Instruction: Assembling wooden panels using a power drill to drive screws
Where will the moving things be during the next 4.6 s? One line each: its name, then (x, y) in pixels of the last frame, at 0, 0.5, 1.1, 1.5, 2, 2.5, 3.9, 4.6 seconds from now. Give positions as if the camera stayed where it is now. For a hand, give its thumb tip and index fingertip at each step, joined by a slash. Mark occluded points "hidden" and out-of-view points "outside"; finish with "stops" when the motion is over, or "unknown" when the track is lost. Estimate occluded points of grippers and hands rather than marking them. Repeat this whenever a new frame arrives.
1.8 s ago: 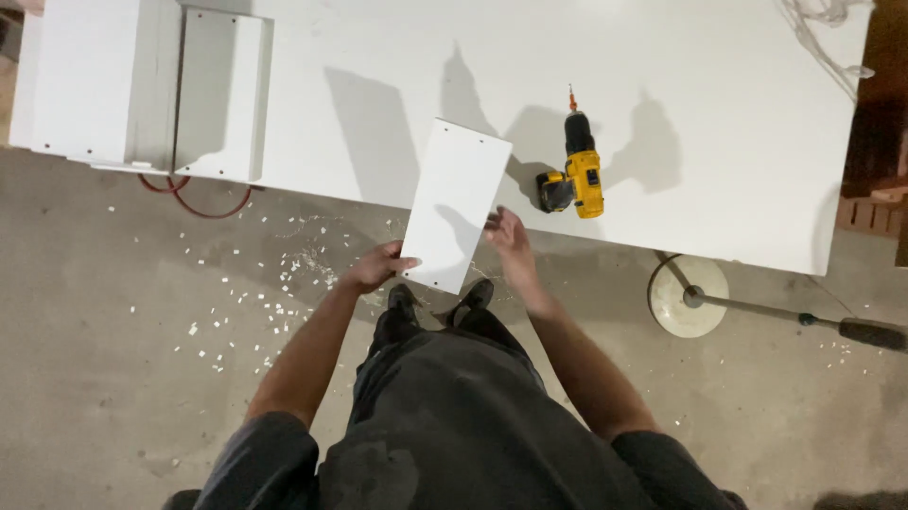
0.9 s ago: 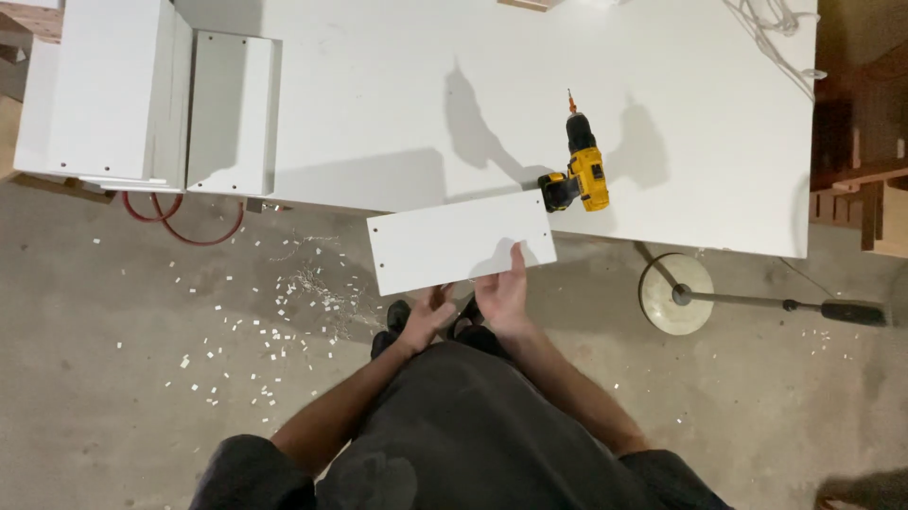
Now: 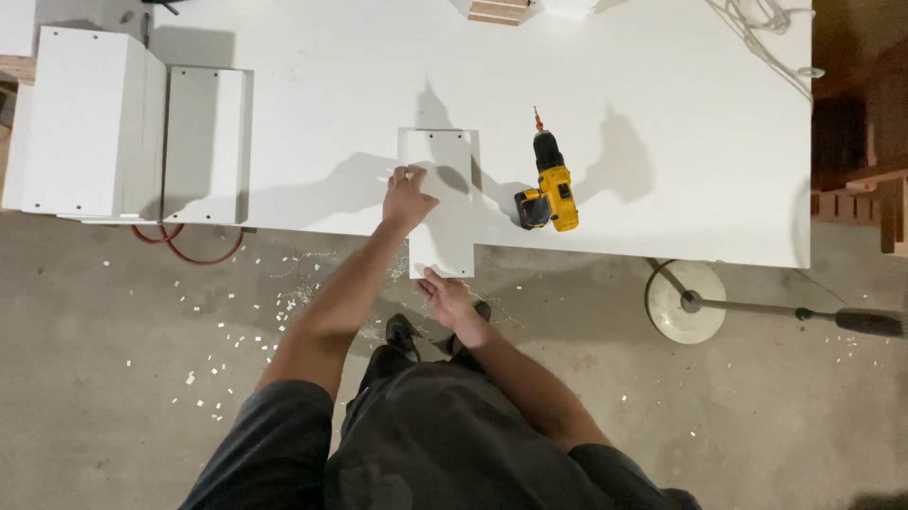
yellow and black cordless drill: (553, 188) (554, 187) (477, 255) (462, 263) (440, 263) (448, 258) (421, 258) (454, 258)
left hand: (434, 200)/(423, 173) (442, 238)/(447, 175) (440, 243)/(450, 175) (438, 241)/(451, 175) (437, 239)/(452, 170) (435, 241)/(449, 174) (431, 228)/(443, 174) (437, 242)/(451, 173)
right hand: (424, 269)/(426, 266) (520, 205)/(538, 192) (491, 279)/(508, 284) (476, 283)/(495, 289) (469, 279)/(481, 288) (470, 276)/(490, 286) (443, 274)/(460, 279) (457, 276)/(484, 280)

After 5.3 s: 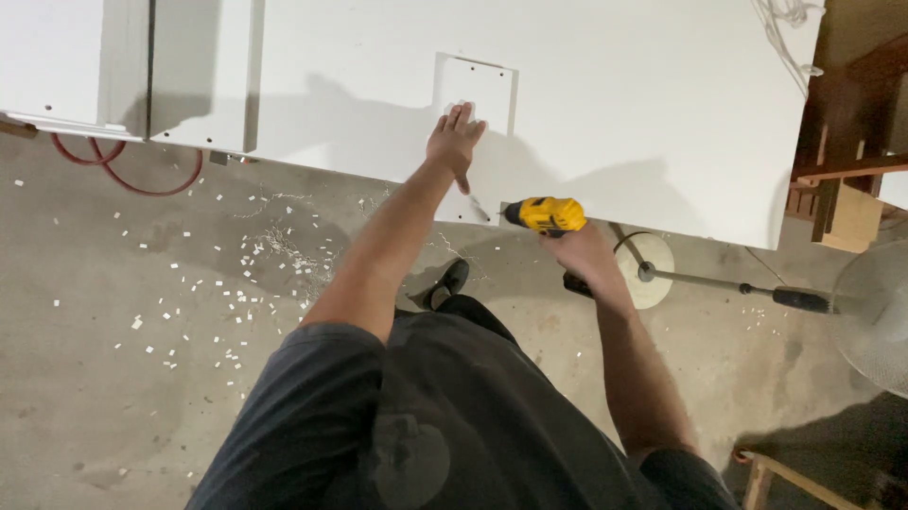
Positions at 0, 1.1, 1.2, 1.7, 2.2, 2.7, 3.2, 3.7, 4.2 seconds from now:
yellow and black cordless drill: (548, 215) (610, 153) stops
white panel with drilled holes: (474, 142) (495, 189) (500, 202) (549, 217) (429, 204) (362, 201) (235, 50) (209, 54) (209, 54)
left hand: (464, 195)/(484, 124) (457, 246)/(457, 235) (443, 250)/(444, 241) (430, 257)/(400, 225) (433, 255)/(402, 233) (344, 173)/(324, 178) (209, 189)/(193, 193) (296, 214)/(295, 204) (460, 179)/(446, 120)
right hand: (534, 236)/(553, 234) (538, 215)/(538, 188) (516, 211)/(532, 186) (580, 224)/(588, 227) (515, 198)/(478, 192) (405, 242)/(393, 207) (259, 79)/(273, 67) (265, 70)/(281, 89) (505, 296)/(495, 306)

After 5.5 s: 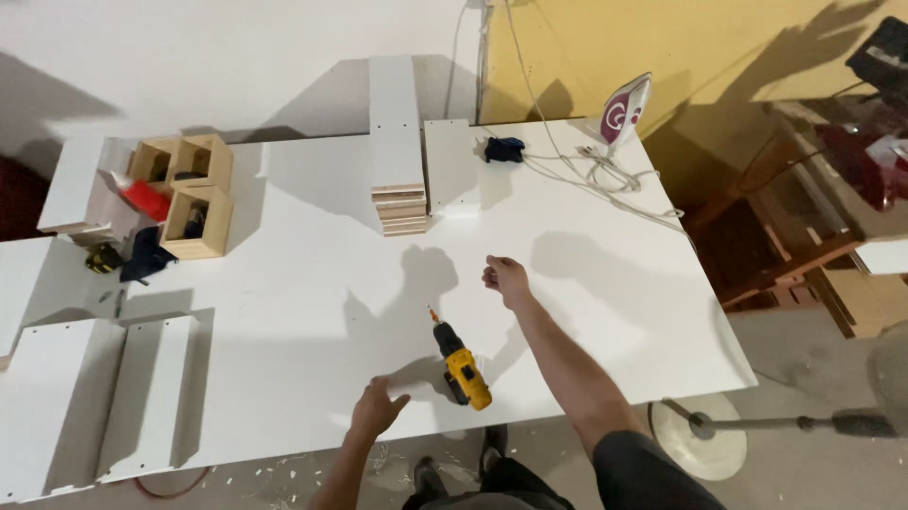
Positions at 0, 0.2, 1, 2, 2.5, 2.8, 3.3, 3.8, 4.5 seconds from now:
white panel with drilled holes: (451, 163) (451, 163) (452, 175) (364, 393) (277, 461) (264, 489) (373, 409) (378, 385) (380, 386)
left hand: (408, 396)/(391, 381) (405, 401)/(396, 411) (394, 397)/(376, 388) (329, 488)/(323, 458) (347, 440)/(373, 445) (306, 488)/(332, 479) (355, 423)/(341, 412) (373, 413)/(350, 387) (374, 442)/(380, 381)
right hand: (487, 257)/(488, 265) (478, 207)/(475, 225) (466, 211)/(465, 219) (382, 472)/(393, 430) outside outside (385, 484)/(392, 460) (395, 446)/(399, 439) (429, 384)/(437, 390)

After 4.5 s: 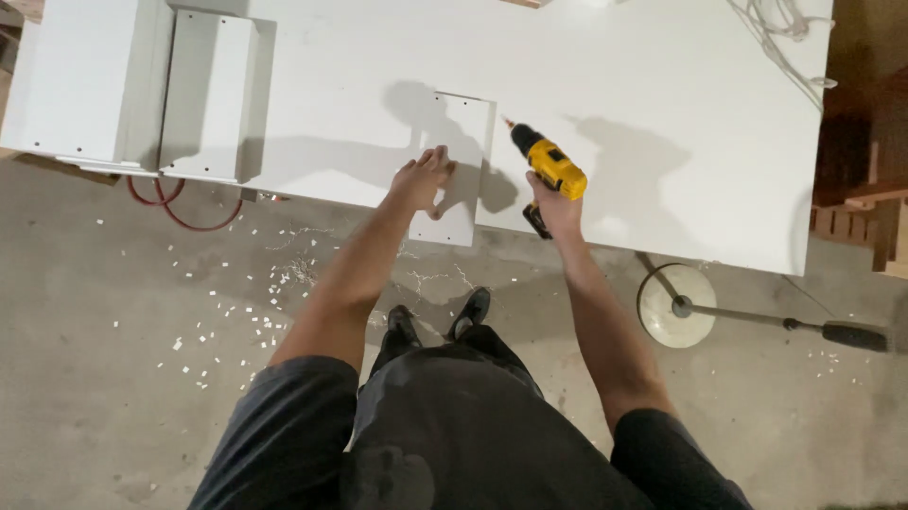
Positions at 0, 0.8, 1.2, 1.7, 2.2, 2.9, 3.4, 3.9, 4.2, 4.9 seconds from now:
yellow and black cordless drill: (550, 167) (463, 225) (457, 224) (457, 224) (449, 216) (419, 220) (424, 224) (530, 194) (570, 182) (569, 179)
white panel with drilled holes: (453, 169) (447, 161) (448, 161) (449, 159) (445, 162) (455, 162) (454, 163) (450, 164) (455, 168) (442, 209)
left hand: (437, 218)/(454, 163) (434, 183)/(455, 159) (434, 197)/(454, 159) (434, 202)/(455, 160) (430, 184)/(452, 162) (436, 178)/(458, 160) (436, 178)/(458, 161) (440, 213)/(451, 162) (422, 212)/(414, 226) (420, 276)/(415, 261)
right hand: (527, 171)/(534, 179) (466, 249)/(489, 243) (463, 248)/(481, 245) (464, 246)/(481, 245) (448, 242)/(477, 234) (428, 239)/(442, 246) (433, 237)/(446, 243) (512, 211)/(522, 218) (550, 183)/(555, 183) (480, 250)/(494, 216)

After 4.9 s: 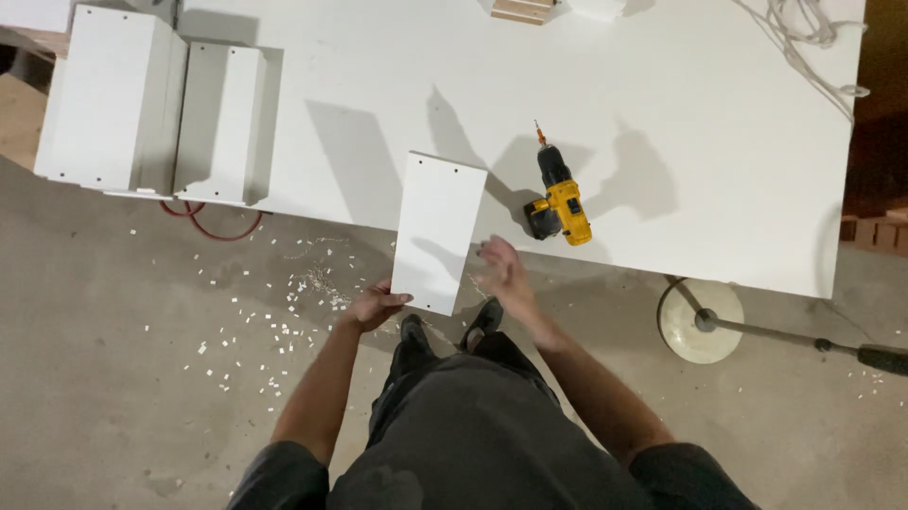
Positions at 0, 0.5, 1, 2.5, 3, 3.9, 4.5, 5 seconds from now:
yellow and black cordless drill: (562, 203) (562, 203) (562, 203) (562, 203) (530, 217) (463, 256) (463, 253) (455, 251)
white panel with drilled holes: (438, 234) (440, 268) (472, 295) (443, 193) (438, 190) stops
left hand: (416, 300)/(412, 284) (427, 303)/(429, 322) (387, 277)/(407, 294) (415, 247)/(408, 246) (435, 240)/(442, 194) (437, 244)/(450, 189) stops
right hand: (472, 277)/(488, 242) (441, 276)/(454, 283) (507, 338)/(512, 328) (519, 257)/(543, 261) (508, 229)/(519, 235) (462, 279)/(487, 275) (461, 276)/(485, 274) (447, 279)/(479, 271)

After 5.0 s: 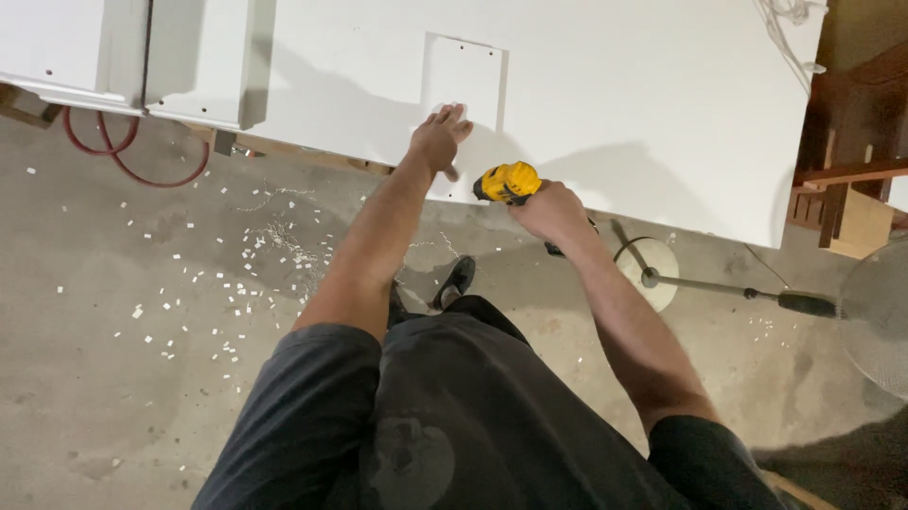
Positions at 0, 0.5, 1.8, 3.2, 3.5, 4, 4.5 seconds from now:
yellow and black cordless drill: (508, 183) (480, 181) (599, 147) (611, 136) stops
white panel with drilled holes: (460, 120) (461, 118) (472, 119) (505, 169) (412, 180) (317, 126) (250, 28)
left hand: (456, 182)/(470, 124) (454, 181)/(471, 124) (455, 172)/(445, 144) (392, 272)/(399, 259) (430, 264)/(415, 248) (293, 82)/(280, 107) (268, 127)/(263, 135)
right hand: (505, 211)/(530, 205) (483, 206)/(502, 201) (572, 159)/(575, 156) (538, 171)/(537, 162) (492, 154)/(455, 154) (385, 164)/(391, 134) (266, 35)/(276, 33)

